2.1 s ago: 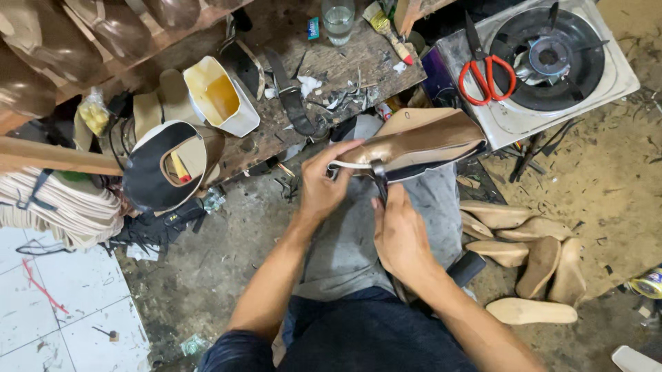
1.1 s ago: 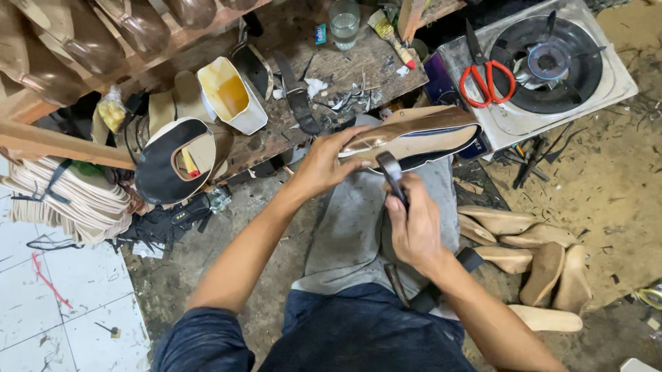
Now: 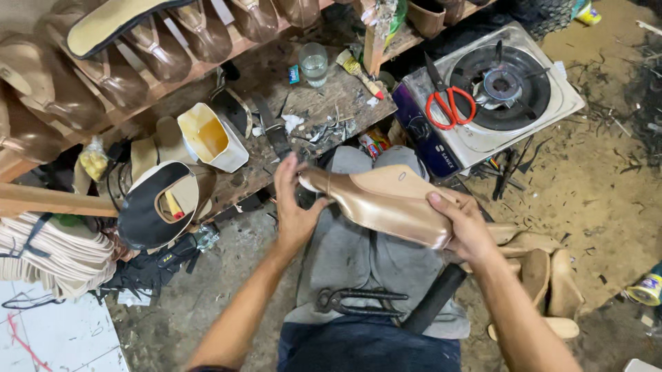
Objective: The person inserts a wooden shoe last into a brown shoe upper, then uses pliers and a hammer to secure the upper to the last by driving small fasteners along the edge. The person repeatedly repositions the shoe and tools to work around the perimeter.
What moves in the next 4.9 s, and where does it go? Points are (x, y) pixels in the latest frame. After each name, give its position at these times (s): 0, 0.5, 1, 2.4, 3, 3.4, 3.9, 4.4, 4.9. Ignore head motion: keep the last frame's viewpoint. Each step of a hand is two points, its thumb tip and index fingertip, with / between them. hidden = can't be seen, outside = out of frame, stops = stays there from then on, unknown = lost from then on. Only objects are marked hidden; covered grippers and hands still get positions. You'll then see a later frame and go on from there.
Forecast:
brown shoe upper on wooden last: (385, 204) (385, 173) (513, 140) (552, 77) (509, 124) (374, 212) (384, 194) (399, 168) (396, 181)
black-handled pincer pliers: (357, 301) (357, 301) (357, 301) (357, 301) (357, 301) (357, 301) (364, 311) (450, 243) (508, 166)
left hand: (326, 195)/(303, 162) (368, 204)/(368, 178) (378, 209)/(385, 186) (363, 206)/(371, 194) (365, 192)/(375, 178) (352, 168)/(357, 147) (399, 183)/(398, 146) (431, 151)/(435, 121) (435, 173)/(449, 145)
right hand: (431, 196)/(419, 192) (378, 245)/(407, 228) (528, 175)/(533, 158) (573, 65)/(583, 59) (547, 132)/(540, 112) (422, 246)/(407, 239) (375, 318)/(385, 305) (448, 229)/(431, 228) (450, 170)/(474, 176)

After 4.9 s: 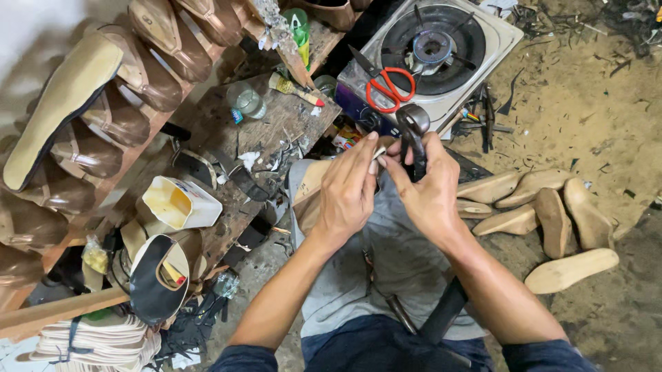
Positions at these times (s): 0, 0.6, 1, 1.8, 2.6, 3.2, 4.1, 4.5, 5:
brown shoe upper on wooden last: (336, 186) (344, 185) (352, 186) (376, 178) (369, 186) (363, 184) (363, 185) (365, 186) (380, 177)
black-handled pincer pliers: (414, 143) (427, 149) (441, 209) (416, 197) (416, 208) (429, 188) (428, 137) (448, 182) (430, 178)
left hand: (371, 165)/(371, 135) (382, 174)/(382, 145) (383, 172)/(384, 141) (394, 179)/(394, 137) (393, 183)/(397, 141) (398, 176)/(404, 136) (399, 174)/(405, 141) (404, 170)/(410, 134) (398, 170)/(406, 132)
right hand: (384, 157)/(408, 155) (400, 164)/(411, 151) (430, 226)/(428, 228) (408, 194)/(404, 204) (411, 200)/(402, 214) (417, 194)/(429, 195) (415, 159)/(429, 147) (468, 211)/(455, 187) (443, 195)/(442, 181)

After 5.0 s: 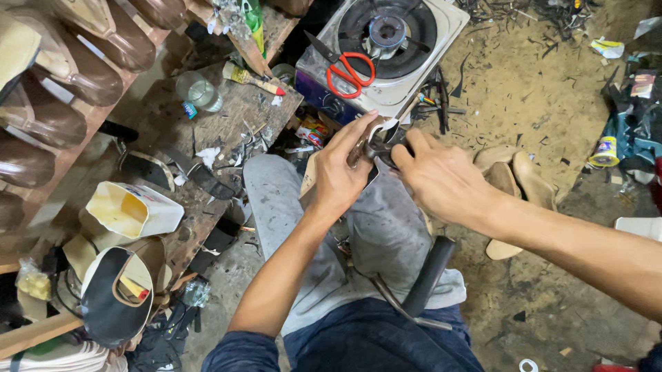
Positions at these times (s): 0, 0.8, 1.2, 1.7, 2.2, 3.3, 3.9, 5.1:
brown shoe upper on wooden last: (350, 160) (342, 162) (345, 165) (347, 167) (347, 170) (344, 183) (342, 190) (340, 202)
black-handled pincer pliers: (398, 157) (396, 150) (396, 144) (397, 147) (395, 152) (389, 162) (390, 171) (346, 304)
black-handled cobbler's hammer: (424, 284) (424, 284) (424, 284) (424, 284) (424, 284) (424, 284) (424, 284) (518, 147)
left hand: (366, 152)/(372, 112) (360, 148)/(361, 116) (364, 142)/(365, 118) (364, 140)/(370, 124) (365, 141)/(371, 127) (359, 146)/(371, 129) (369, 151)/(379, 140) (335, 172)/(335, 147)
right hand: (411, 173)/(410, 160) (404, 165)/(406, 154) (416, 167)/(415, 150) (405, 169)/(411, 152) (397, 175)/(410, 162) (383, 175)/(387, 175) (382, 181)/(380, 171) (458, 215)/(442, 188)

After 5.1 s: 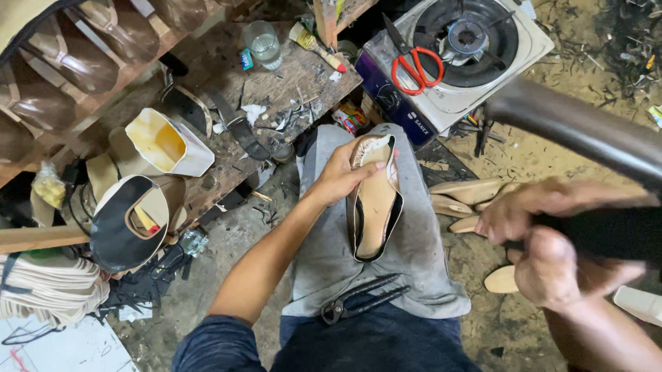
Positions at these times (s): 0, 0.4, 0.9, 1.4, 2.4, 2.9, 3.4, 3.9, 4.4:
brown shoe upper on wooden last: (374, 196) (373, 201) (374, 205) (376, 207) (373, 208) (374, 209) (375, 213) (371, 214) (370, 226)
black-handled cobbler's hammer: (615, 196) (458, 183) (412, 158) (410, 175) (417, 195) (396, 187) (418, 189) (393, 181) (435, 309)
left hand: (379, 166)/(385, 141) (376, 169)/(377, 143) (379, 169)/(378, 144) (380, 168)/(377, 141) (337, 128)/(386, 138) (342, 130)/(390, 145) (337, 134)/(385, 144) (378, 180)/(384, 149) (377, 203)/(376, 179)
right hand: (532, 246)/(513, 214) (415, 200)/(421, 182) (401, 177)/(411, 167) (403, 195)/(407, 186) (403, 207)/(408, 202) (394, 208)/(411, 199) (396, 195)/(401, 188) (394, 188)/(403, 180) (443, 277)/(449, 274)

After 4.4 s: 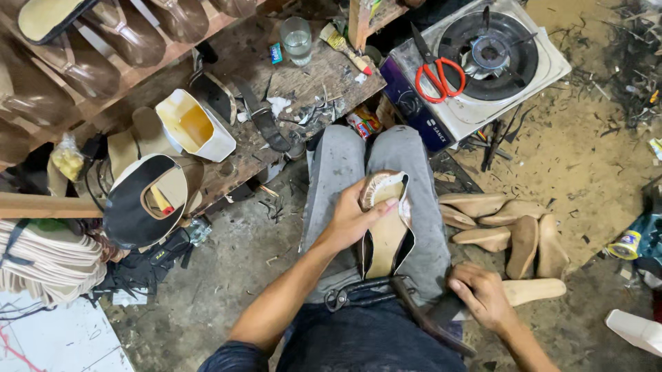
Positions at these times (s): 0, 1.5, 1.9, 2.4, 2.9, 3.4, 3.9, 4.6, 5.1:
brown shoe upper on wooden last: (386, 225) (575, 33) (509, 100) (362, 168) (378, 117) (376, 132) (366, 138) (373, 139) (383, 158)
black-handled pincer pliers: (364, 293) (364, 293) (364, 293) (364, 293) (376, 263) (454, 99) (408, 92) (458, 169) (464, 213)
black-handled cobbler's hammer: (443, 312) (451, 292) stops
left hand: (395, 203)/(395, 180) (381, 184)/(393, 167) (383, 180)/(396, 161) (352, 154)/(344, 124) (384, 115)/(356, 65) (383, 138)/(363, 90) (360, 115)/(346, 104) (378, 143)/(374, 102) (386, 170)/(396, 129)
right hand: (450, 283)/(455, 281) (566, 51)/(539, 33) (538, 112)/(523, 105) (384, 229)/(370, 229) (366, 263)/(365, 256) (395, 135)/(429, 118) (373, 114)/(392, 94) (426, 171)/(438, 166) (445, 203)/(415, 200)

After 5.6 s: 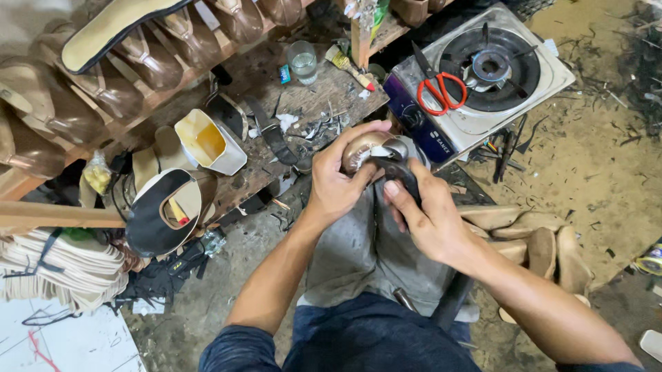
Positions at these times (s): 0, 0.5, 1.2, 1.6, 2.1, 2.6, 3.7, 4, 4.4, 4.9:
brown shoe upper on wooden last: (374, 155) (372, 153) (374, 151) (378, 159) (373, 154) (378, 165) (369, 169) (370, 169) (369, 164) (361, 170)
black-handled pincer pliers: (400, 178) (426, 174) (411, 161) (407, 164) (402, 161) (409, 165) (392, 183) (393, 183) (394, 198) (388, 155)
left hand: (373, 162)/(378, 124) (378, 157)/(376, 126) (384, 152)/(381, 123) (386, 154)/(383, 124) (384, 157)/(380, 119) (370, 157)/(386, 114) (358, 165)/(363, 107) (354, 165)/(356, 104) (343, 157)/(345, 94) (354, 173)/(353, 116)
right hand: (386, 184)/(392, 189) (399, 187)/(406, 188) (403, 179)/(419, 171) (402, 189)/(417, 166) (410, 181)/(422, 165) (427, 187)/(430, 171) (399, 196)/(399, 181) (389, 195)/(401, 178) (399, 211)/(395, 189) (371, 163)/(386, 145)

